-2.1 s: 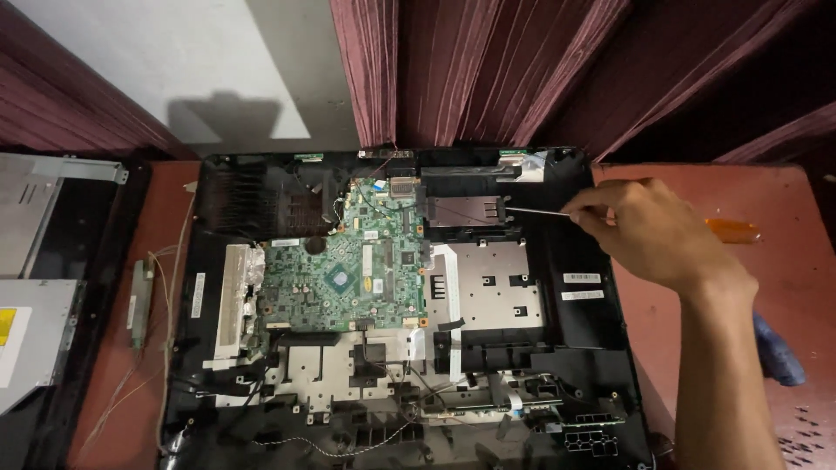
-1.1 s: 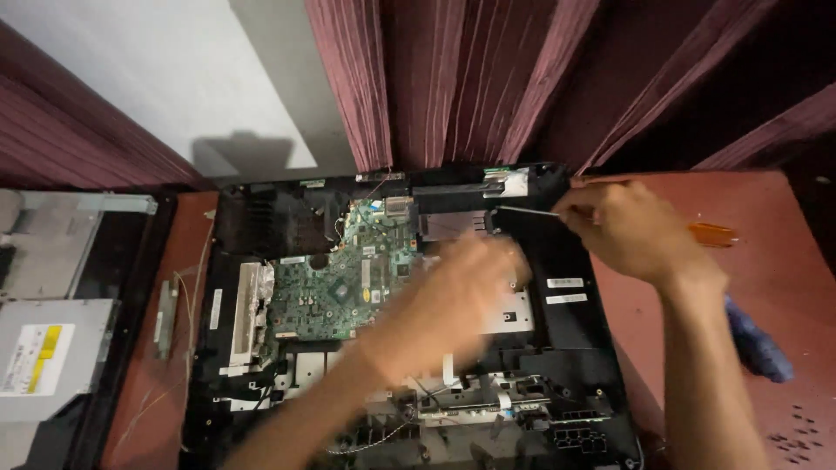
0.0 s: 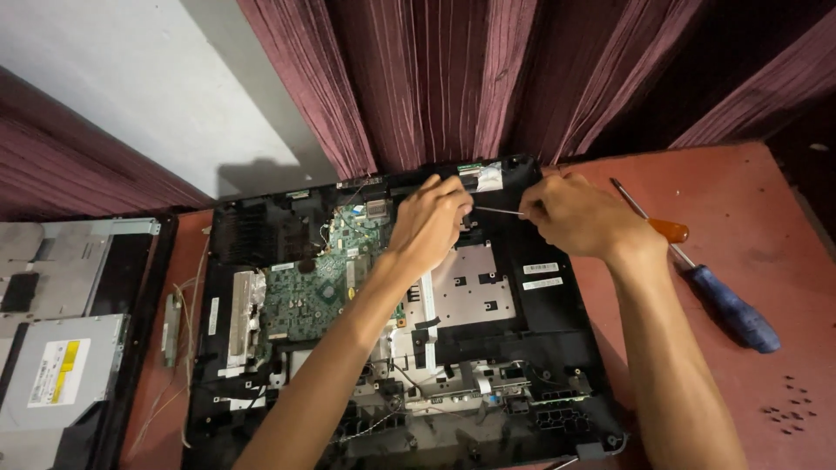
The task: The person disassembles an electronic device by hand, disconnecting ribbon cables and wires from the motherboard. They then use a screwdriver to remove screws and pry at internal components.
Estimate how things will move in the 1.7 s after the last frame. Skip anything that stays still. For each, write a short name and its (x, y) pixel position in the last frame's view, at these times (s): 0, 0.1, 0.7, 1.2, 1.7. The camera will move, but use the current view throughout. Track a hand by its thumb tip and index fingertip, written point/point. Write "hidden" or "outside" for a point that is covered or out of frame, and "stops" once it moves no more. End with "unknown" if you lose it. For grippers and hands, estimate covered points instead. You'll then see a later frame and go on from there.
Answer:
orange-handled screwdriver: (580, 221) (583, 221) (667, 189) (589, 239) (594, 240)
left hand: (464, 213)/(466, 214) (462, 213)/(465, 214) (454, 209)/(463, 213) (572, 306)/(576, 300) (581, 302)/(571, 304)
right hand: (538, 210)/(538, 232) (543, 210)/(544, 233) (671, 171)/(628, 161) (598, 223)/(575, 191) (599, 225)/(582, 201)

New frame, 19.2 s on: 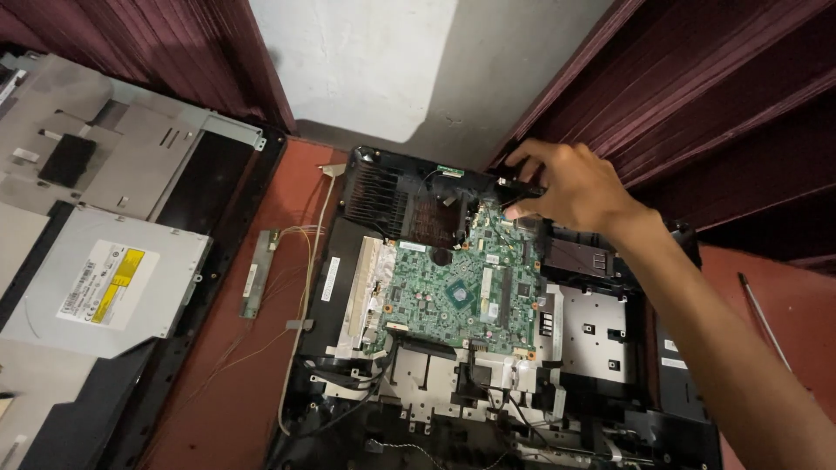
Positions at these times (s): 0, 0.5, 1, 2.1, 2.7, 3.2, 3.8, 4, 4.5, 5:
right hand: (512, 216)/(511, 168) (513, 212)/(505, 165) (523, 222)/(508, 219) (524, 216)/(505, 216) (521, 213)/(500, 208) (522, 219)/(516, 210) (535, 207)/(534, 181) (530, 211)/(532, 182) (520, 211)/(517, 178) (523, 215)/(520, 183)

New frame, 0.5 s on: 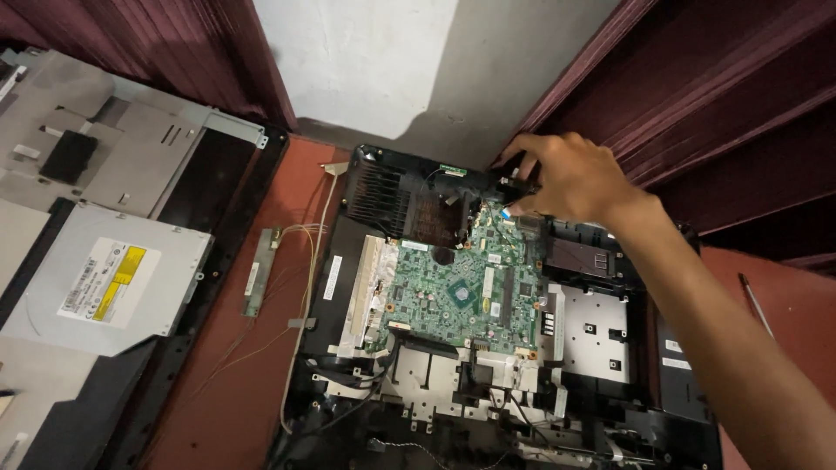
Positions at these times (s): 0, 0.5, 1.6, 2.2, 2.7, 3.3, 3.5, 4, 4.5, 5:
right hand: (516, 212)/(508, 165) (526, 221)/(511, 218) (527, 216)/(508, 216) (524, 213)/(503, 207) (525, 218)/(519, 209) (538, 207)/(538, 181) (533, 210)/(535, 182) (524, 211)/(520, 178) (527, 215)/(523, 183) (551, 221)/(546, 193)

